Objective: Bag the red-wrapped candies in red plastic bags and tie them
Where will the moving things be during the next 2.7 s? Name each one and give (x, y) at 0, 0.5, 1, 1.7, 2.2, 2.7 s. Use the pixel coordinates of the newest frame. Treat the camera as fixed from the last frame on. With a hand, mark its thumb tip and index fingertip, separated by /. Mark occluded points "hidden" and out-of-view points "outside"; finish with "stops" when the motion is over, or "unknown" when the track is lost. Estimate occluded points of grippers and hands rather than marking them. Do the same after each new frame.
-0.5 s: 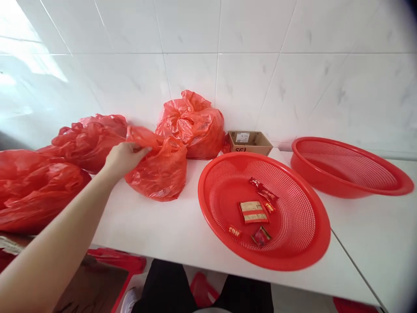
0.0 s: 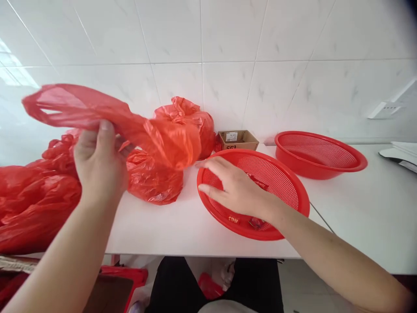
red plastic basket with candies: (254, 193) (282, 182) (301, 171) stops
empty red plastic bag: (127, 123) (186, 193) (221, 192) (216, 185) (227, 179) (236, 189)
left hand: (103, 123)/(109, 121) (187, 168)/(190, 172) (214, 174)/(216, 175) (211, 172)/(212, 173) (199, 176)/(194, 165) (216, 194)/(216, 196)
right hand: (203, 193)/(194, 174) (253, 202)/(237, 187) (246, 172)/(241, 166) (224, 200)/(221, 190) (270, 190)/(256, 184) (273, 191)/(261, 190)

